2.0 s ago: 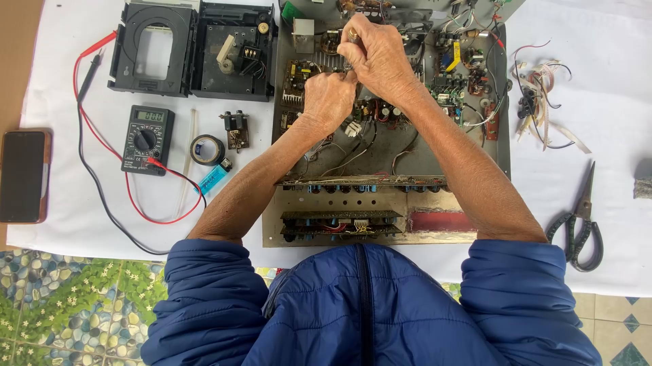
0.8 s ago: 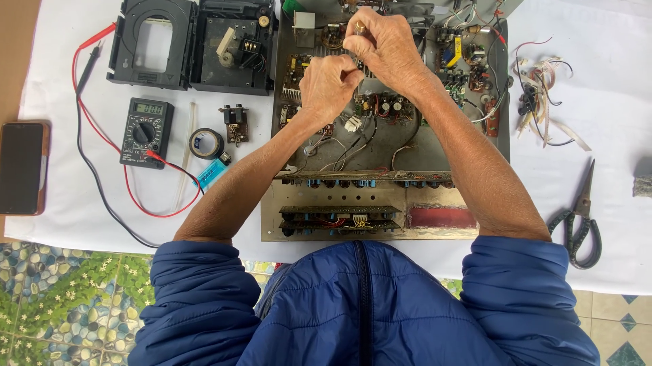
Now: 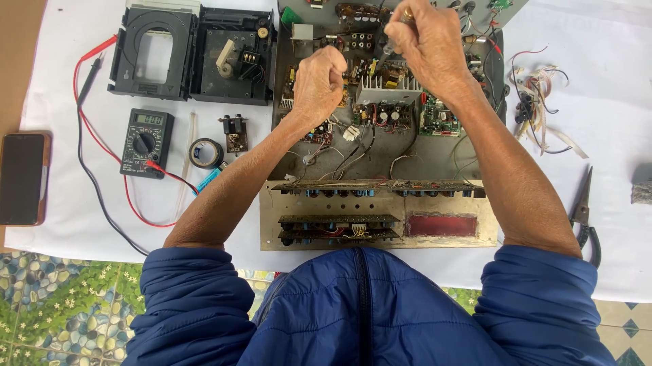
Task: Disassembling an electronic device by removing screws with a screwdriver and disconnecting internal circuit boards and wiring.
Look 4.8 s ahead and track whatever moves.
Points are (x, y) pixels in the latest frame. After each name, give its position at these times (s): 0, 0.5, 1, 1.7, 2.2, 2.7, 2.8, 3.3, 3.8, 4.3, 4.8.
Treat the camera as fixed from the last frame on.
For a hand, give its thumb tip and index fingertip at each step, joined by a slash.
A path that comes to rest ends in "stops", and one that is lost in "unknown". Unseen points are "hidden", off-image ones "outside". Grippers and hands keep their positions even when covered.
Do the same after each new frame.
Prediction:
clear-handled screwdriver with brass cap: (393, 39) (416, 50) (419, 52) (407, 54) (405, 54) stops
left hand: (322, 84)/(335, 78) (334, 81)/(357, 58) (342, 83)/(350, 75) (350, 97)/(350, 80) (352, 80)/(354, 82) (367, 65)/(372, 75) (371, 68)/(371, 75) (354, 66)/(359, 71) (362, 74)/(373, 66) (368, 76)/(372, 82) (360, 93)/(360, 98)
right hand: (391, 21)/(394, 27) (406, 39)/(414, 45) (411, 40)/(418, 41) (399, 46)/(405, 47) (394, 47)/(400, 50) (394, 51)/(399, 50) (395, 52)/(400, 52) (395, 50)/(401, 51) (392, 47)/(400, 50) (393, 47)/(398, 51) (395, 52)/(402, 51)

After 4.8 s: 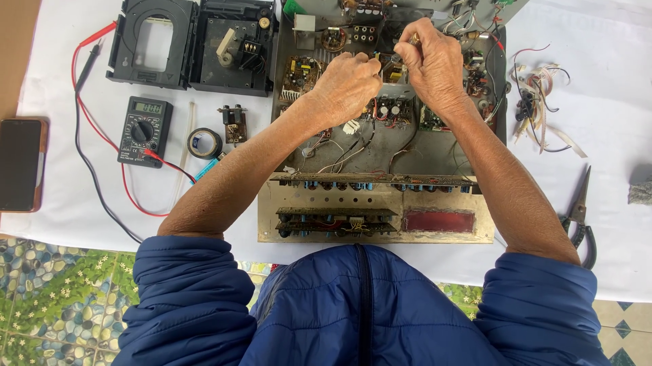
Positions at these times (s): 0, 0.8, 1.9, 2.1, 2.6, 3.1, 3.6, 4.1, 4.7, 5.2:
left hand: (361, 88)/(360, 93) (364, 77)/(370, 78) (353, 82)/(370, 75) (364, 72)/(367, 83) (370, 65)/(375, 61) (349, 68)/(363, 76) (359, 83)/(373, 67) (359, 90)/(375, 65) stops
right hand: (397, 45)/(404, 45) (395, 47)/(402, 45) (399, 46)/(406, 44) (399, 46)/(406, 44) (397, 44)/(405, 44) (396, 39)/(404, 42) (400, 34)/(407, 41) (428, 32)/(427, 37) (423, 23)/(424, 32) (407, 32)/(410, 36)

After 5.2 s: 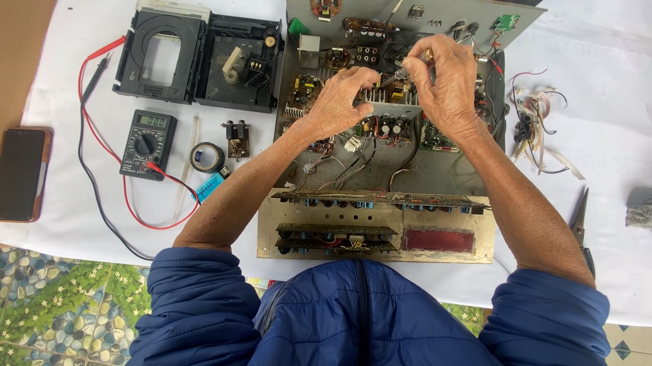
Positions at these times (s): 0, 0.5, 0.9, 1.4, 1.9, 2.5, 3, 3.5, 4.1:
clear-handled screwdriver with brass cap: (405, 71) (410, 72) (411, 70) (414, 69) (415, 74) (459, 73) (450, 106) (446, 105) (446, 111)
left hand: (365, 106)/(376, 84) (352, 89)/(361, 96) (345, 84)/(351, 94) (351, 100)/(352, 96) (351, 99)/(357, 92) (365, 102)/(380, 96) (374, 97)/(380, 99) (371, 95)/(370, 103) (381, 113)/(389, 108)
right hand: (411, 57)/(414, 60) (421, 53)/(422, 60) (419, 54)/(421, 61) (426, 54)/(425, 58) (413, 66)/(413, 72) (480, 56)/(478, 56) (466, 93)/(466, 94) (458, 94)/(463, 92) (449, 104)/(454, 102)

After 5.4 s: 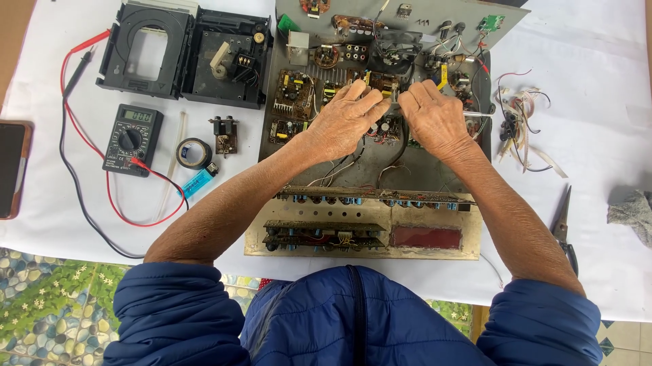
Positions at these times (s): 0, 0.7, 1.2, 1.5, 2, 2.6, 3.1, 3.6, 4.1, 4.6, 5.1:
clear-handled screwdriver with brass cap: (446, 110) (445, 111) (453, 82) (462, 107) (434, 130) (395, 120) (400, 114) (397, 117) (387, 129) stops
left hand: (356, 123)/(383, 105) (354, 124)/(383, 105) (363, 121)/(387, 101) (360, 120)/(380, 102) (335, 177)/(333, 164) (364, 210)/(343, 181) (340, 210)/(328, 182) (334, 211)/(330, 181) (345, 219)/(339, 188) (342, 214)/(336, 183) (341, 211)/(335, 180)
right hand: (405, 99)/(411, 107) (404, 103)/(410, 107) (451, 74)/(447, 73) (463, 103)/(460, 95) (446, 128)/(439, 126) (402, 117)/(401, 111) (403, 109)/(403, 104) (406, 114)/(403, 108) (387, 129)/(386, 120) (396, 119)/(394, 115) (393, 123)/(393, 118)

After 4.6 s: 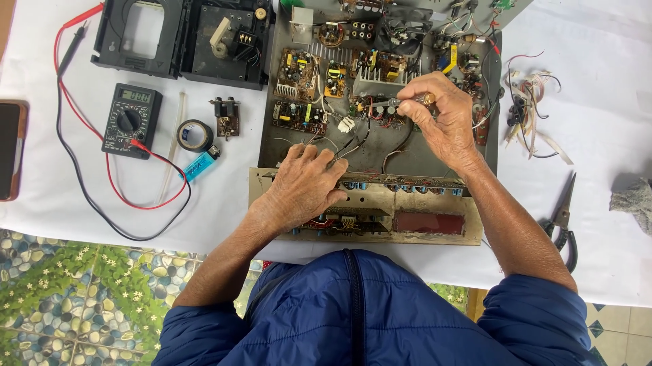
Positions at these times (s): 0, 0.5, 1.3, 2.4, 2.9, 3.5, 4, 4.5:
clear-handled screwdriver with brass cap: (397, 103) (394, 105) (386, 119) (405, 109) (395, 115) (402, 100) (406, 103) (398, 110)
left hand: (345, 196)/(339, 165) (344, 192)/(339, 161) (348, 191)/(342, 161) (352, 191)/(346, 160) (356, 192)/(346, 158) stops
right hand: (404, 98)/(401, 93) (400, 102)/(400, 96) (386, 117)/(388, 111) (415, 92)/(404, 101) (400, 110)/(394, 110) (411, 97)/(405, 95) (416, 99)/(409, 98) (405, 106)/(399, 104)

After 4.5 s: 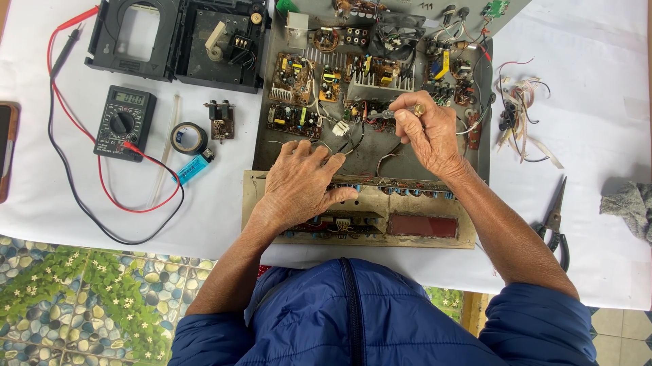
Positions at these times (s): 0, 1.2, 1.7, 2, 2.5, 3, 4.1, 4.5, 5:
clear-handled screwdriver with brass cap: (392, 114) (411, 106) (423, 99) (429, 95) (426, 93) (418, 94) (402, 94) (405, 92) (401, 94)
left hand: (355, 194)/(339, 159) (355, 193)/(338, 158) (358, 193)/(339, 157) (356, 191)/(338, 155) (364, 165)/(356, 131) (364, 140)/(382, 71) (366, 141)/(379, 74) (367, 138)/(379, 75) (366, 140)/(384, 80)
right hand: (398, 110)/(393, 108) (423, 96)/(413, 100) unknown

